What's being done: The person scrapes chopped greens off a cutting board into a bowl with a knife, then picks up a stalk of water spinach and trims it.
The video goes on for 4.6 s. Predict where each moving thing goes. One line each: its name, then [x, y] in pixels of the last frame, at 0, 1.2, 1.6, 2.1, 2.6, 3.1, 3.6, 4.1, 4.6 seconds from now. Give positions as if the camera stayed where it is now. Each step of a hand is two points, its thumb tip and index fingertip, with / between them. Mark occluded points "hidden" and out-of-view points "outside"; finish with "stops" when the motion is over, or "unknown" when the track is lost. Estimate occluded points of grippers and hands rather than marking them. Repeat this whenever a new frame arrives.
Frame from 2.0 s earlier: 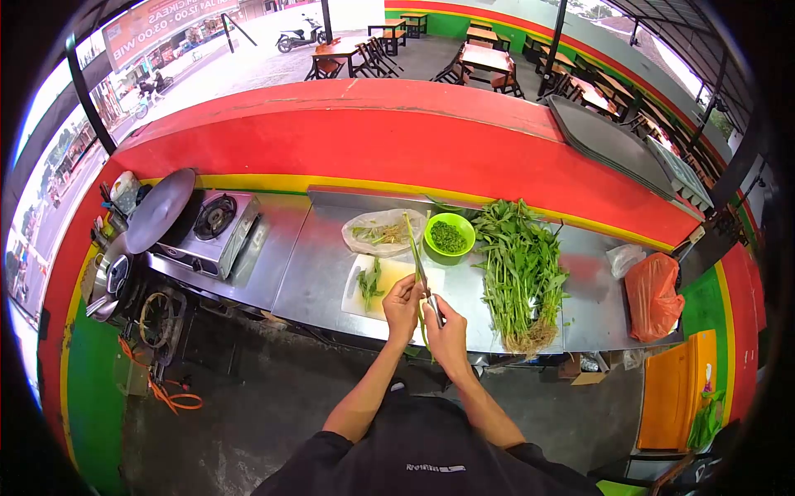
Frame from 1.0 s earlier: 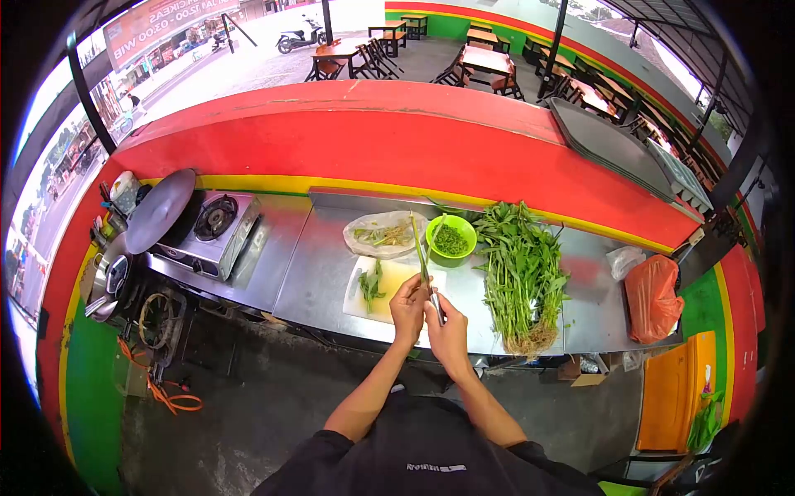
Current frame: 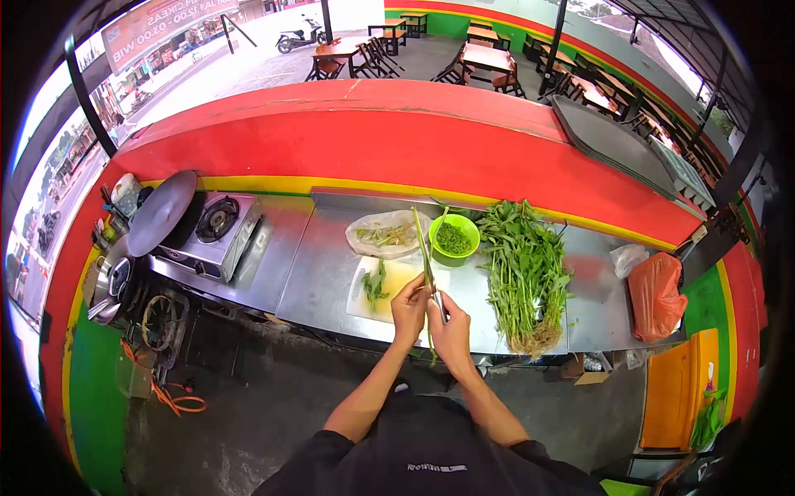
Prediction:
kitchen knife: [431, 278] [426, 281] [426, 282] [428, 282] [424, 283] [417, 295] [418, 294] [414, 296] [417, 289]
left hand: [429, 284]/[425, 269] [425, 279]/[421, 267] [424, 280]/[420, 268] [425, 279]/[422, 266] [411, 281]/[420, 269] [403, 273]/[413, 274] [409, 280]/[418, 278] [399, 281]/[412, 280] [397, 275]/[410, 273]
right hand: [433, 300]/[434, 291] [429, 303]/[433, 296] [430, 306]/[432, 299] [431, 305]/[433, 298] [431, 312]/[437, 295] [430, 324]/[440, 304] stops

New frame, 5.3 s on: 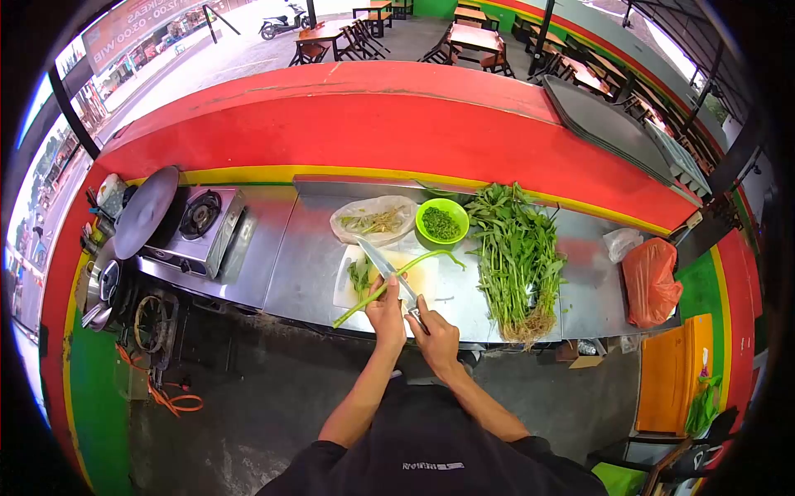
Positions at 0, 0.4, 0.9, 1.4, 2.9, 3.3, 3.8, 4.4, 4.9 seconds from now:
water spinach stalk: [395, 275] [397, 278] [395, 286] [388, 281] [387, 288] [388, 290] [380, 294] [379, 302] [373, 298]
left hand: [387, 276]/[391, 271] [389, 276]/[392, 273] [391, 283]/[395, 281] [385, 275]/[385, 271] [394, 277]/[390, 276] [394, 275]/[390, 281] [375, 279]/[378, 280] [409, 289]/[404, 286] [387, 281]/[384, 284]

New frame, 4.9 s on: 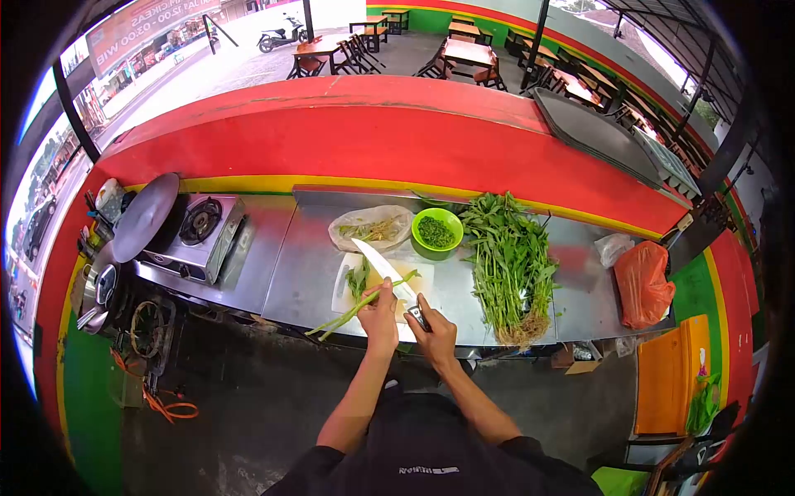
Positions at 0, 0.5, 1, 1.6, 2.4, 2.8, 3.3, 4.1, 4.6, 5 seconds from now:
left hand: [386, 281]/[383, 285] [395, 284]/[391, 280] [388, 282]/[385, 281] [394, 280]/[382, 283] [389, 280]/[375, 286] [390, 282]/[378, 289] [385, 283]/[374, 290] [376, 283]/[366, 279] [385, 280]/[376, 276] [375, 282]/[370, 279]

